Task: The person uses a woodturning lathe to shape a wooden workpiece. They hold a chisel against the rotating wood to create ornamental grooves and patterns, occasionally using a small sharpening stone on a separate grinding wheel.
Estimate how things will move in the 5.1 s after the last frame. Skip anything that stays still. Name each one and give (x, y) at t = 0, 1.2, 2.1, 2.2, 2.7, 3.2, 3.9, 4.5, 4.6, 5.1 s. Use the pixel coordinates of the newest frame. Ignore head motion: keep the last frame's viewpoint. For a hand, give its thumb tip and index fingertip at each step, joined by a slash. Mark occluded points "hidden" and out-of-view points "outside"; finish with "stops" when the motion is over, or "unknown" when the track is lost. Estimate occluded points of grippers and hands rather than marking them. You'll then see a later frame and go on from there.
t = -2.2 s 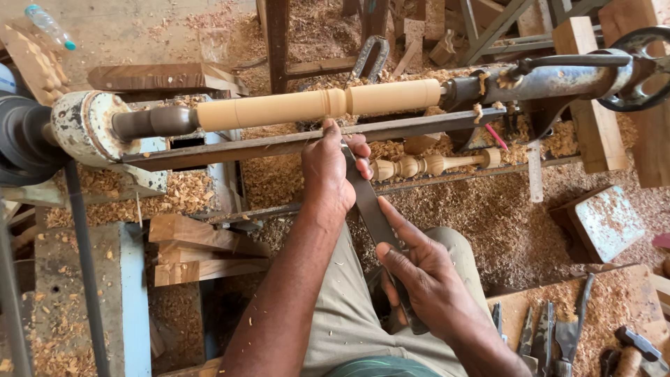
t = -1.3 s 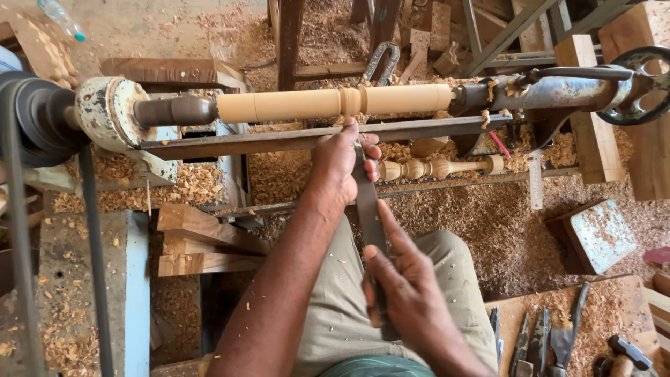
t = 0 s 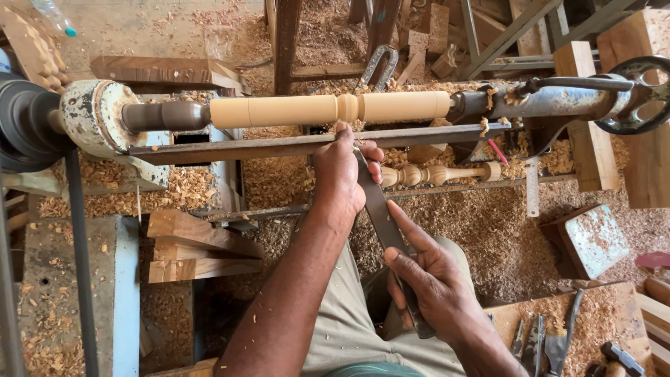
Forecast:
flat steel turning chisel: (384, 225) (381, 222) (367, 225) (357, 228) (341, 227) (384, 221) (377, 228) (353, 224) (344, 226) (370, 222)
left hand: (345, 124)/(363, 136) (343, 121)/(369, 140) (332, 117)/(362, 136) (336, 117)/(363, 137) (338, 112)/(362, 141) (334, 122)/(357, 139) (336, 125)/(357, 136) (332, 120)/(343, 124) (336, 117)/(358, 138) (337, 114)/(361, 134)
right hand: (390, 252)/(392, 206) (385, 252)/(388, 203) (370, 257)/(376, 206) (357, 263)/(370, 209) (331, 257)/(354, 209) (390, 251)/(389, 201) (381, 259)/(385, 210) (350, 258)/(368, 205) (336, 253)/(356, 206) (372, 253)/(380, 200)

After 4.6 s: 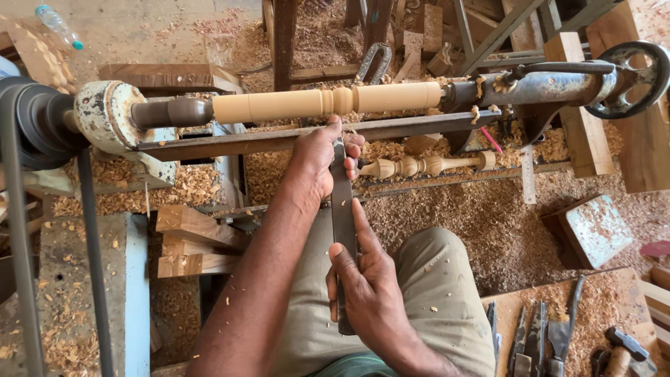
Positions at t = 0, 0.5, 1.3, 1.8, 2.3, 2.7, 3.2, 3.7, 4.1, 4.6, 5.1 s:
flat steel turning chisel: (342, 222) (368, 218) (353, 221) (355, 220) (382, 206) (368, 220) (378, 211) (375, 211) (368, 219) (363, 220) (369, 220)
right hand: (333, 247)/(354, 202) (369, 247)/(378, 197) (345, 248)/(365, 202) (350, 250)/(367, 203) (390, 234)/(387, 188) (368, 251)/(376, 204) (385, 245)/(387, 197) (383, 243)/(384, 197) (369, 249)/(375, 202) (364, 253)/(372, 206) (370, 249)/(376, 204)

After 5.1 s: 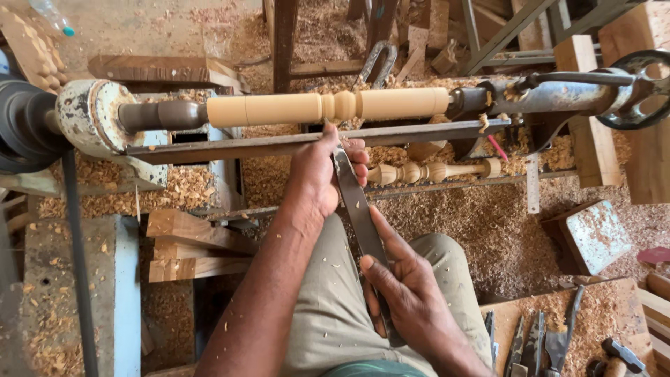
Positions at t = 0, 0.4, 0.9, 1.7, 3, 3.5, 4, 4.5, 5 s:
flat steel turning chisel: (364, 228) (367, 228) (353, 231) (347, 231) (382, 218) (383, 219) (384, 221) (382, 219) (362, 225)
left hand: (329, 125)/(357, 143) (330, 126)/(355, 142) (330, 120)/(357, 143) (332, 115)/(360, 143) (328, 123)/(353, 134) (328, 125)/(349, 133) (331, 122)/(354, 134) (328, 120)/(358, 136) (335, 117)/(360, 137)
right hand: (366, 261)/(372, 213) (369, 259)/(373, 209) (348, 262)/(362, 213) (340, 266)/(360, 215) (390, 249)/(387, 200) (392, 249)/(388, 202) (390, 249)/(386, 201) (385, 246)/(383, 199) (358, 255)/(369, 202)

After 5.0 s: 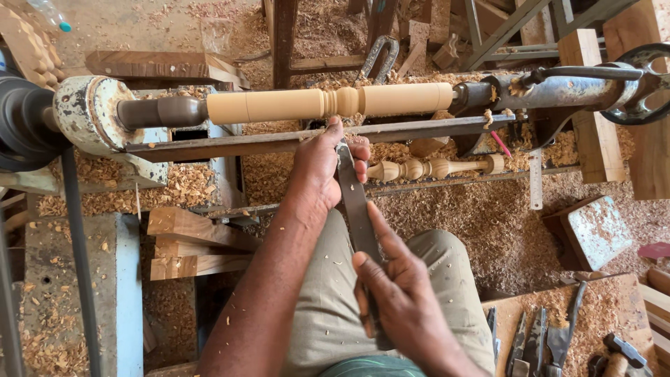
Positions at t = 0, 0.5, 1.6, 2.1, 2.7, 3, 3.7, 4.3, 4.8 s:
flat steel turning chisel: (360, 228) (344, 230) (373, 221) (349, 232) (328, 236) (327, 236) (341, 234) (336, 234) (358, 225)
left hand: (335, 117)/(359, 138) (334, 116)/(357, 140) (327, 121)/(357, 138) (331, 122)/(348, 130) (333, 127)/(342, 131) (337, 126)/(346, 133) (348, 124)/(363, 142) (348, 121)/(359, 134) (339, 123)/(364, 142)
right hand: (358, 260)/(368, 205) (335, 264)/(357, 213) (376, 252)/(377, 202) (343, 266)/(362, 208) (314, 263)/(345, 215) (307, 260)/(343, 212) (326, 259)/(356, 210) (316, 251)/(351, 205) (349, 255)/(366, 208)

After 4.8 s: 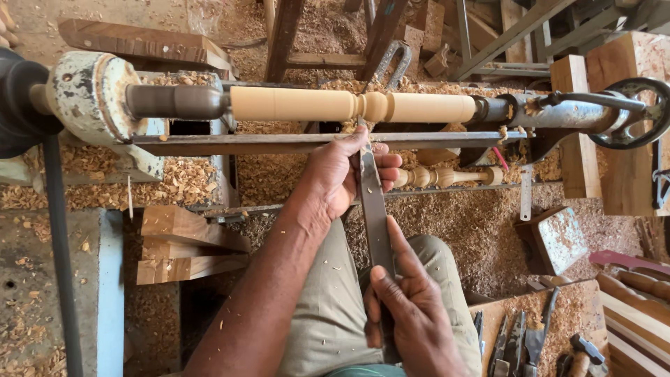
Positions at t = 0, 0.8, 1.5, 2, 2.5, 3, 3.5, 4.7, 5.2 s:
flat steel turning chisel: (378, 237) (411, 229) (422, 216) (426, 211) (437, 207) (421, 216) (422, 219) (375, 228) (373, 229)
left hand: (358, 126)/(381, 147) (356, 126)/(380, 140) (364, 118)/(389, 136) (363, 118)/(391, 139) (361, 118)/(388, 135) (361, 124)/(384, 141) (361, 128)/(382, 145) (341, 127)/(363, 139) (339, 123)/(360, 138)
right hand: (377, 272)/(387, 219) (424, 259)/(414, 210) (438, 250)/(424, 195) (444, 244)/(429, 196) (468, 236)/(440, 189) (439, 244)/(421, 195) (443, 250)/(422, 200) (387, 272)/(383, 218) (381, 266)/(380, 212)

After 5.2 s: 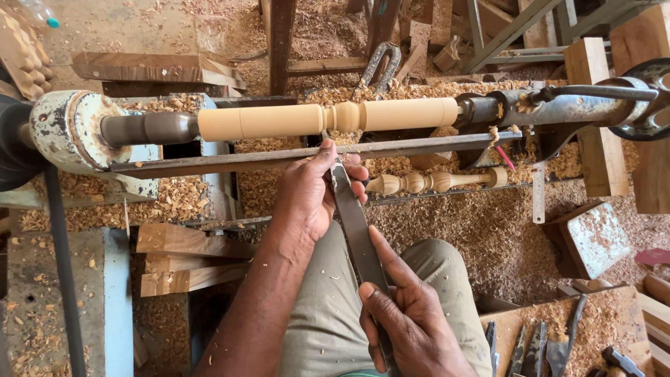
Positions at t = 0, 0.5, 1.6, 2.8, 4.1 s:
flat steel turning chisel: (361, 249) (395, 243) (376, 239) (377, 249) (402, 220)
left hand: (327, 141)/(351, 155) (363, 138)/(388, 158) (359, 121)/(381, 139) (349, 149)/(368, 166) (370, 109)/(388, 123)
right hand: (364, 290)/(370, 231) (404, 284)/(403, 227) (372, 271)/(386, 218) (401, 297)/(396, 245) (405, 256)/(414, 205)

